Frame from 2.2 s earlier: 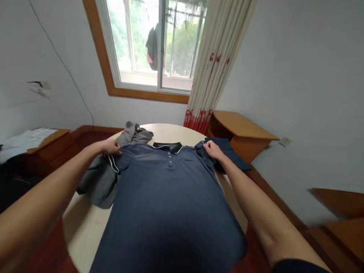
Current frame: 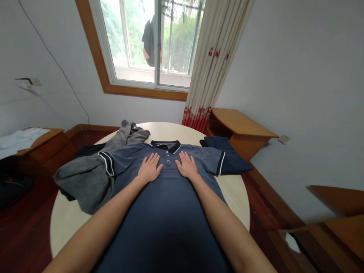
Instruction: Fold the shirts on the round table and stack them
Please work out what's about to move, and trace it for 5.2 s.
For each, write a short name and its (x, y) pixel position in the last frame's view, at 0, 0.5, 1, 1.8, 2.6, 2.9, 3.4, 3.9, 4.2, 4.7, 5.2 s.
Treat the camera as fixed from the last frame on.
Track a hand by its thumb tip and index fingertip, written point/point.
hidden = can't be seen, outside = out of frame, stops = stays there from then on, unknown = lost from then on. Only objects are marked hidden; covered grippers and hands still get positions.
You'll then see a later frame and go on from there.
blue-gray polo shirt with black collar: (166, 201) (163, 198) (163, 195) (161, 194) (164, 191) (165, 191) (167, 190) (165, 193) (166, 195) (166, 202) (163, 204)
left hand: (163, 165)/(160, 157) (159, 151)/(158, 146) (163, 149)/(160, 150) (155, 148)/(152, 142) (179, 145)/(173, 141) (181, 147)/(177, 144) (181, 142)/(179, 140) (168, 158)/(165, 149) (156, 160)/(153, 152) (142, 160)/(140, 154) (114, 157)/(107, 154)
right hand: (176, 161)/(179, 154) (182, 162)/(184, 156) stops

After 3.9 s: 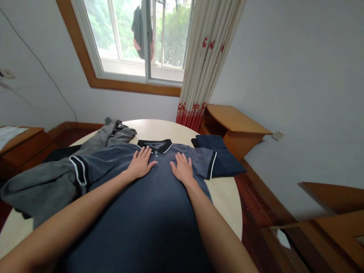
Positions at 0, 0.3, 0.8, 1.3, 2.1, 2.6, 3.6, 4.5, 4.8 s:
blue-gray polo shirt with black collar: (151, 199) (152, 201) (151, 209) (148, 212) (149, 212) (149, 212) (145, 203) (146, 205) (148, 206)
left hand: (155, 159)/(152, 149) (141, 162)/(139, 153) (121, 163)/(121, 157) (88, 162)/(81, 158) (118, 168)/(117, 164) (108, 163)/(110, 164) (99, 179)/(102, 178) (108, 176)/(109, 173) (109, 181)/(109, 178)
right hand: (171, 162)/(175, 154) (173, 161)/(177, 154) (172, 164)/(175, 156) (172, 164)/(175, 156) (172, 164)/(174, 156) (172, 165)/(175, 157) (123, 145)/(123, 143) (131, 151)/(130, 146) (135, 157)/(136, 152)

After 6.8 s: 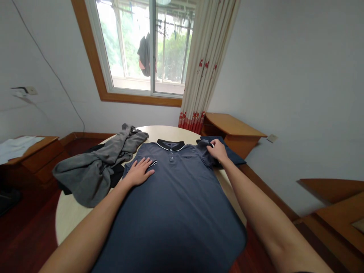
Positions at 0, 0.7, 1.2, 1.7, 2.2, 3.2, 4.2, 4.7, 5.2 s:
blue-gray polo shirt with black collar: (171, 199) (171, 204) (175, 207) (174, 201) (174, 198) (171, 198) (176, 197) stops
right hand: (207, 148)/(209, 145) (189, 172)/(190, 164) (199, 156)/(200, 152) (202, 155)/(196, 152) (199, 156)/(195, 153) (190, 153)/(192, 149) (212, 173)/(207, 168) (210, 172)/(207, 170) (210, 170)/(207, 170)

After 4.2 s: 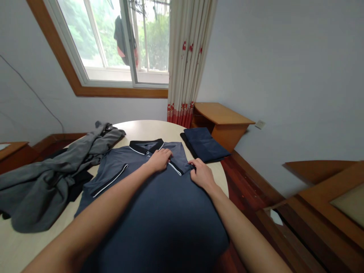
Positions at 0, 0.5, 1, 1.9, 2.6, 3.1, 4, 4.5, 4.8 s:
blue-gray polo shirt with black collar: (154, 200) (154, 200) (154, 197) (150, 208) (154, 186) (153, 188) (153, 191) (153, 187) (152, 184)
left hand: (168, 159)/(171, 157) (167, 150)/(169, 150) (185, 153)/(185, 148) (121, 163)/(118, 156) (131, 147)/(126, 142) (130, 150)/(124, 144) (131, 146)/(128, 148) (127, 146)/(123, 141) (131, 141)/(130, 139)
right hand: (193, 170)/(188, 164) (191, 168)/(188, 167) (190, 167)/(188, 167) (169, 161)/(172, 150) (167, 147)/(172, 142) (165, 148)/(170, 143) (152, 164)/(156, 156) stops

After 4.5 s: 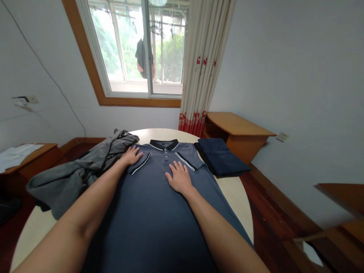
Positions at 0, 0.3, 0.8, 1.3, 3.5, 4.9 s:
blue-gray polo shirt with black collar: (165, 197) (165, 193) (164, 194) (162, 200) (175, 217) (172, 190)
left hand: (142, 152)/(139, 148) (146, 148)/(144, 146) (147, 146)/(146, 143) (135, 169)/(133, 161) unknown
right hand: (166, 173)/(170, 164) (166, 172)/(170, 164) (166, 172)/(169, 163) (166, 172)/(169, 164) (138, 259)/(122, 256) (176, 191)/(174, 181)

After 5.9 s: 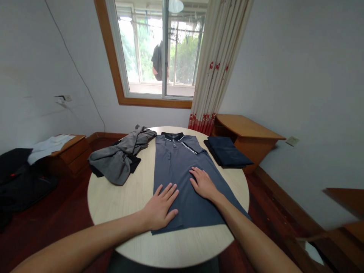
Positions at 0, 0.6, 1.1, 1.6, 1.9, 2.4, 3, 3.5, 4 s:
left hand: (178, 214)/(182, 193) (164, 147)/(163, 146) (163, 142)/(161, 139) (172, 153)/(169, 148) (173, 149)/(169, 144) (170, 142)/(167, 137) (170, 140)/(167, 138) (171, 171)/(169, 162) (168, 168)/(166, 157)
right hand: (192, 179)/(189, 172) (161, 191)/(160, 179) (158, 202)/(157, 183) (157, 204)/(156, 184) (158, 203)/(157, 183) (163, 210)/(160, 185) (163, 202)/(161, 184) (175, 160)/(176, 155) (171, 145)/(173, 142)

